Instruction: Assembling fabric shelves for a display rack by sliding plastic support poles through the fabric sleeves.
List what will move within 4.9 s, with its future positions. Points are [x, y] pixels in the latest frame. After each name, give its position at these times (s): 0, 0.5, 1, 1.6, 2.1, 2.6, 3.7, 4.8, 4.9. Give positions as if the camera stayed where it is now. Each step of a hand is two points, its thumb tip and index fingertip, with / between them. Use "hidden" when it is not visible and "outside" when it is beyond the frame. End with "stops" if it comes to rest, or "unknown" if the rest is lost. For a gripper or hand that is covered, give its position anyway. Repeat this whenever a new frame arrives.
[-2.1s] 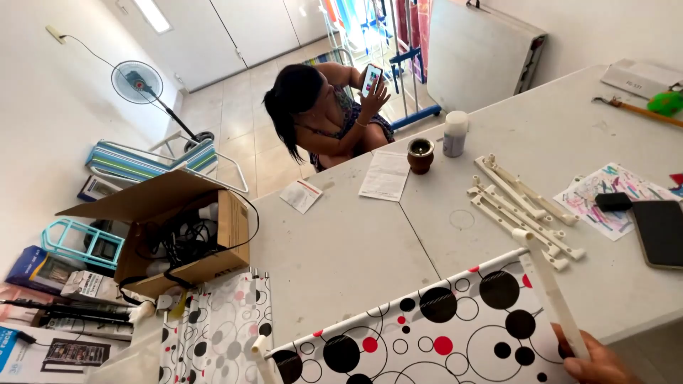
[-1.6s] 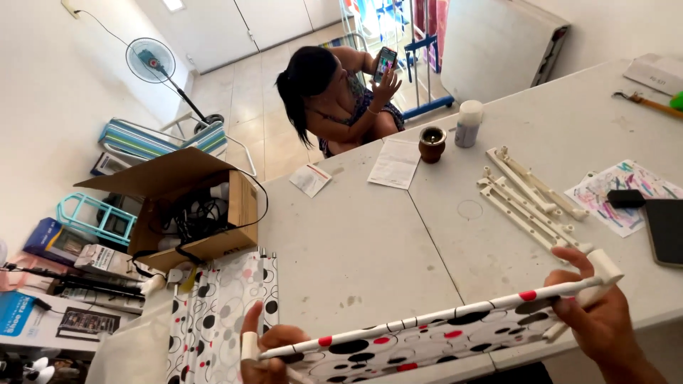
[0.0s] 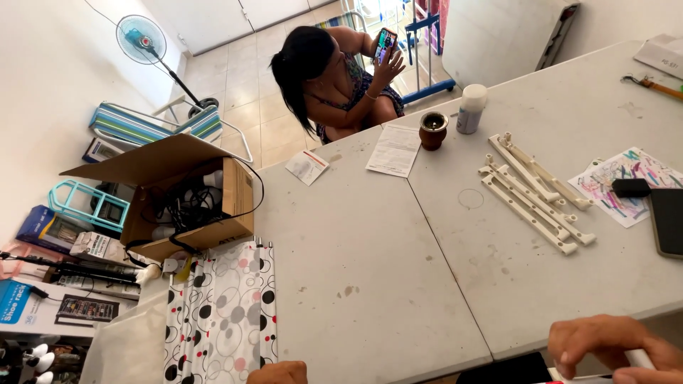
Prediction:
assembled circle-patterned fabric shelf: [566, 381] outside [485, 382] outside [424, 311] [308, 195] [305, 188] stops
circle-patterned fabric panel with poles: [235, 315] [235, 315] [235, 315] [235, 315] [235, 315] [235, 315] [184, 330] [284, 377] [365, 337]
right hand: [614, 369]/[562, 363] [595, 366]/[561, 363] [574, 350]/[551, 355] [617, 313]/[609, 298] [588, 273]/[590, 267] [493, 301]/[496, 285] [494, 295]/[496, 287] [495, 304]/[495, 291] [492, 300]/[497, 288]

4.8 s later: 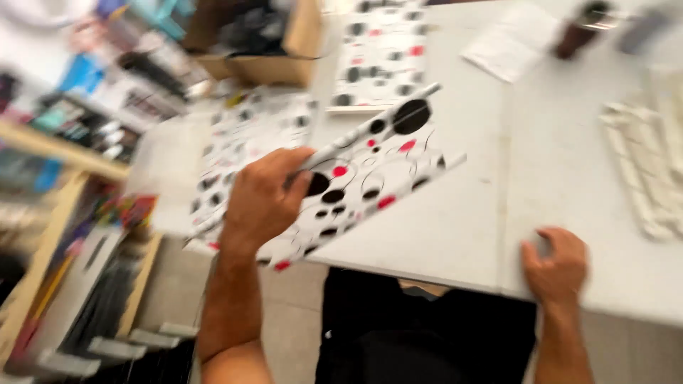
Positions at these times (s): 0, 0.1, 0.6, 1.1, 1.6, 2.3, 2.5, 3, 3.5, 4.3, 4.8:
circle-patterned fabric panel with poles: [341, 192] [413, 192] [443, 193] [425, 187] [424, 187] [428, 188] [428, 190] [433, 194] [441, 204] [480, 197] [468, 192]
cream plastic side bracket: [630, 176] [630, 176] [630, 176] [617, 159] [595, 172] [591, 227] [554, 216] [537, 220] [539, 220] [532, 232] [530, 232]
left hand: [306, 175]/[313, 154] [344, 168]/[353, 149] [418, 161]/[421, 156] [418, 162]/[420, 156] [416, 160]/[419, 156] [416, 161]/[419, 155] [417, 161]/[419, 156] [426, 164]/[422, 155] [473, 168]/[475, 161] [511, 166]/[504, 173] [508, 170]/[500, 178]
right hand: [531, 243]/[540, 232] [530, 239]/[545, 231] [550, 234]/[567, 222] [597, 203]/[628, 196] [645, 211]/[643, 208] [597, 172]/[588, 174] [573, 177]/[553, 171] [545, 185]/[549, 182] [554, 182]/[556, 177] [542, 190]/[546, 170] [535, 190]/[543, 171]

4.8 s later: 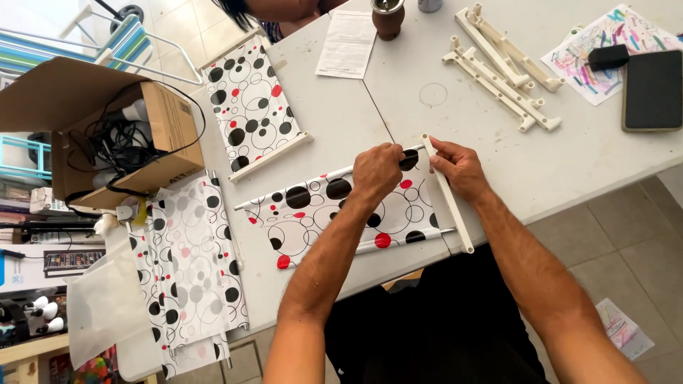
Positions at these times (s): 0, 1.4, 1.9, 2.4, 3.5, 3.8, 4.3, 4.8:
circle-patterned fabric panel with poles: [347, 211] [326, 206] [321, 207] [323, 214] [320, 204] [321, 206] [288, 152] [369, 168]
cream plastic side bracket: [447, 193] [421, 174] [416, 165] [414, 169] [416, 169] [416, 180] [396, 193] [362, 222]
left hand: [400, 155]/[399, 163] [401, 200]/[403, 193] [419, 220]/[417, 218] [426, 216]/[423, 220] [431, 217]/[426, 219] [401, 245]/[410, 240] [351, 235]/[351, 232] [328, 234]/[326, 235]
right hand: [431, 157]/[429, 139] [437, 163]/[444, 143] [443, 216]/[444, 184] [445, 218]/[438, 193] [434, 218]/[441, 199] [428, 224]/[429, 205] [425, 214]/[440, 182] [412, 188]/[420, 190]

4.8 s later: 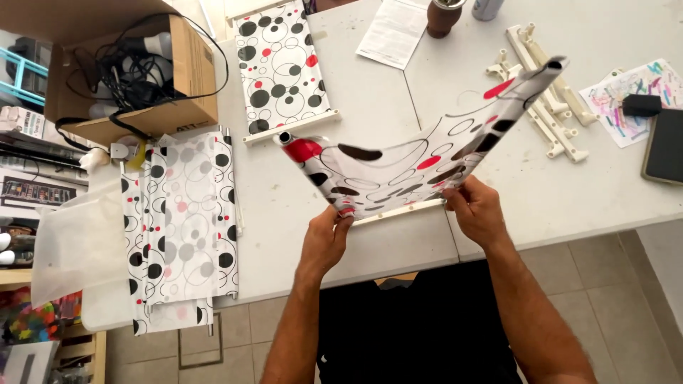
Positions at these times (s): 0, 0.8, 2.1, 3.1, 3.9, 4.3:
circle-patterned fabric panel with poles: [411, 160] [408, 164] [354, 183] [361, 180] stops
cream plastic side bracket: [397, 212] [334, 250] [276, 189] stops
cream plastic side bracket: [553, 123] [553, 123] [543, 121] [483, 276] [444, 217] [472, 177]
left hand: [351, 218]/[348, 218] [321, 175]/[319, 174] [309, 240]/[303, 222] [459, 262]/[464, 258] [461, 246]/[447, 249] [445, 239]/[442, 228]
right hand: [443, 189]/[449, 193] [393, 263]/[390, 249] [560, 165]/[579, 147] [522, 246]/[534, 230] [441, 235]/[438, 218] [464, 187]/[462, 184]

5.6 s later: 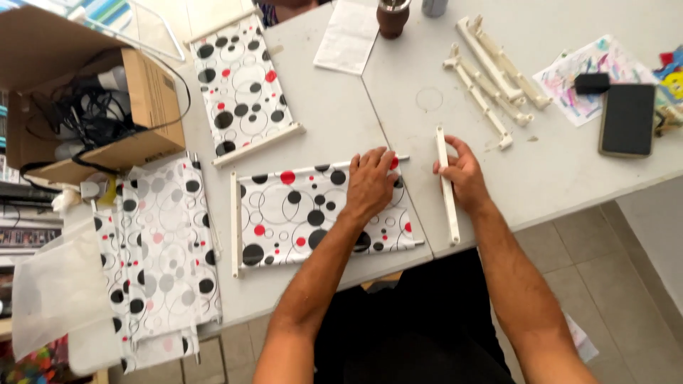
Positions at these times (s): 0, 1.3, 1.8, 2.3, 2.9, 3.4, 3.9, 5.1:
circle-patterned fabric panel with poles: [323, 213] [328, 210] [324, 213] [320, 216] [317, 197] stops
cream plastic side bracket: [447, 185] [431, 198] [427, 200] [427, 203] [417, 175] [409, 166] [410, 164] [412, 159]
left hand: [395, 175]/[394, 154] [395, 149]/[398, 159] [392, 150]/[398, 160] [390, 155]/[396, 166] [418, 200]/[415, 199] [412, 209]/[412, 211] stops
right hand: [440, 168]/[444, 138] [421, 162]/[413, 144] [417, 166]/[415, 145] [412, 170]/[410, 148] [408, 178]/[422, 138] [419, 213]/[433, 184] [421, 212]/[429, 189] [426, 209]/[435, 186]

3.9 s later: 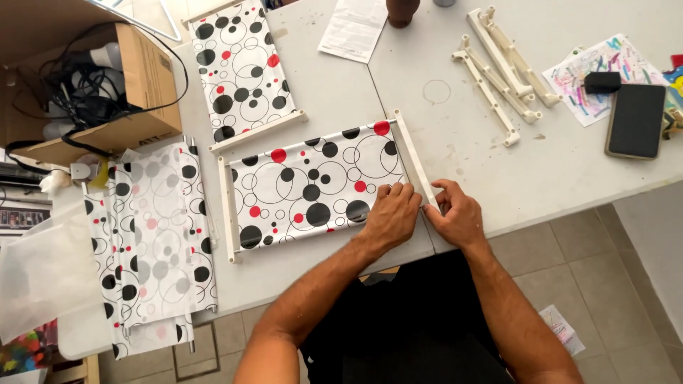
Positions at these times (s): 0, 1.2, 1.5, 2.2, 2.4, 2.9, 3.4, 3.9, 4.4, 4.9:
circle-patterned fabric panel with poles: [315, 186] [319, 186] [316, 185] [317, 190] [318, 192] [318, 214] [320, 219] [320, 207] [317, 206] [327, 230]
cream plastic side bracket: [227, 209] [233, 210] [230, 209] [231, 219] [233, 226] [238, 266] [242, 267] [240, 252] [235, 246] [244, 274]
cream plastic side bracket: [416, 160] [419, 155] [419, 162] [417, 159] [417, 158] [408, 158] [410, 160] [413, 157] [410, 159] [417, 182]
left hand: [414, 204]/[412, 207] [416, 207]/[416, 208] [412, 205]/[411, 208] [420, 203]/[418, 206] [423, 204]/[419, 207] [423, 201]/[422, 202] [421, 205]/[425, 206] [431, 203]/[426, 203] [423, 210]/[424, 205] [242, 295]/[227, 300]
right hand: [426, 209]/[435, 186] [431, 206]/[441, 183] [429, 225]/[432, 187] [434, 213]/[434, 183] [437, 209]/[436, 184] [436, 203]/[438, 185] [436, 204]/[441, 194] [438, 204]/[444, 195] [434, 202]/[438, 200] [431, 212]/[420, 192]

